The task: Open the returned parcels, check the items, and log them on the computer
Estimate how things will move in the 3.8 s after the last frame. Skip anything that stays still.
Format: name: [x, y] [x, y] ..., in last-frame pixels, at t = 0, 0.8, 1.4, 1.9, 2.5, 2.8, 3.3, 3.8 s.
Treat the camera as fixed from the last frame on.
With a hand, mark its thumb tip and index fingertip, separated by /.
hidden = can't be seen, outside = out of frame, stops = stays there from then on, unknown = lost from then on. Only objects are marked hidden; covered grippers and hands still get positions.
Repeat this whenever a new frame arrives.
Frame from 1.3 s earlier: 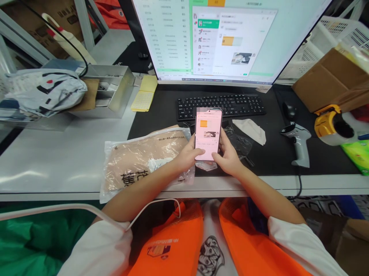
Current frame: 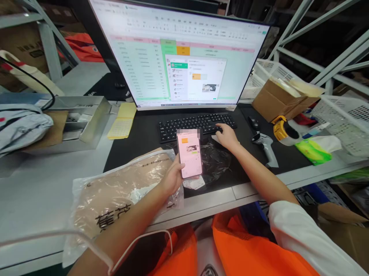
left hand: [188, 164]/[186, 146] [186, 163]/[186, 146] [195, 173]/[180, 146] [195, 171]/[186, 151] [187, 164]/[190, 151] [187, 163]/[191, 150] [183, 156]/[193, 151] [183, 156]/[192, 152]
right hand: [218, 132]/[215, 125] [242, 135]/[239, 132] [206, 164]/[209, 142] [204, 169]/[204, 146] [203, 170]/[203, 145] [203, 168]/[203, 147] [204, 169]/[204, 153] [203, 170]/[202, 149]

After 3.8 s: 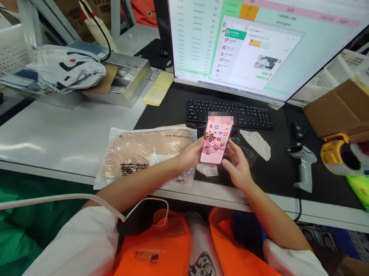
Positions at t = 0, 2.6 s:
smartphone: [216, 140] [224, 259]
clear zip bag with beige garment: [146, 154] [171, 143]
left hand: [206, 139]/[215, 139] [125, 128]/[119, 128]
right hand: [222, 161]/[227, 139] [223, 248]/[224, 237]

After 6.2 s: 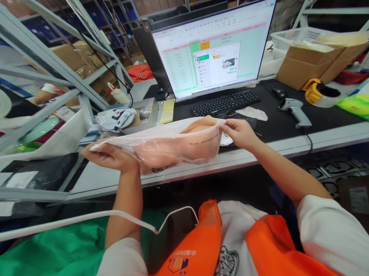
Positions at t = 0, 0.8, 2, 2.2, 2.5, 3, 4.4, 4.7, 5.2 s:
clear zip bag with beige garment: [167, 149] [186, 135] [187, 142] [187, 141] [181, 145] [166, 140] [173, 145] [173, 145] [170, 147]
left hand: [98, 147]/[99, 148] [139, 127]/[143, 131] [134, 131]/[142, 136] [139, 129]/[145, 135] [118, 141]/[126, 147] [126, 133]/[126, 135] [152, 153]/[150, 157] [153, 154]/[150, 158] [149, 157]/[147, 160]
right hand: [220, 124]/[221, 130] [159, 123]/[157, 116] [141, 131]/[149, 131] [144, 131]/[148, 129] [154, 134]/[159, 135] [228, 99]/[227, 101] [273, 92]/[279, 86] stops

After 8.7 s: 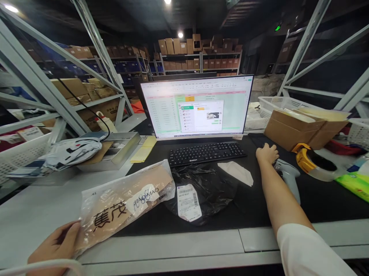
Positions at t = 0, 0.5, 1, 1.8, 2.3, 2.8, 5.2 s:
clear zip bag with beige garment: [127, 204] [127, 202] [127, 204] [133, 198] [97, 215] [118, 201] [119, 216]
black plastic mailer with white label: [201, 192] [201, 192] [201, 192] [201, 192] [200, 188] [208, 187] [213, 186]
black computer mouse: [268, 151] [267, 150] [267, 150] [263, 145] [265, 150] stops
left hand: [78, 223]/[78, 226] [74, 222]/[76, 224] [71, 224]/[75, 225] [95, 217]/[91, 220] [42, 213]/[46, 219] [59, 203]/[79, 196] [187, 228]/[194, 219]
right hand: [262, 148]/[264, 146] [260, 148]/[266, 146] [259, 149]/[266, 146] [256, 141]/[263, 136] [197, 201]/[192, 189] [198, 207]/[197, 187] outside

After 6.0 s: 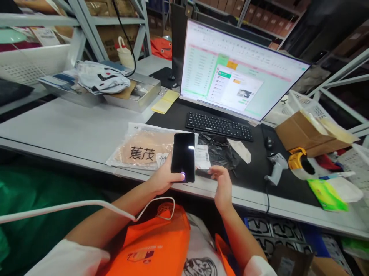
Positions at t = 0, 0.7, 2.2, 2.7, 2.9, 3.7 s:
smartphone: [184, 157] [202, 156] [212, 146] stops
left hand: [189, 176]/[184, 149] [207, 158]/[195, 145] [202, 155]/[191, 128] [203, 152]/[195, 128] [202, 150]/[194, 127] [195, 164]/[195, 129]
right hand: [221, 173]/[212, 169] [220, 167]/[215, 161] [236, 145]/[230, 135] [237, 145]/[231, 136] [238, 145]/[232, 135] [240, 149]/[236, 132]

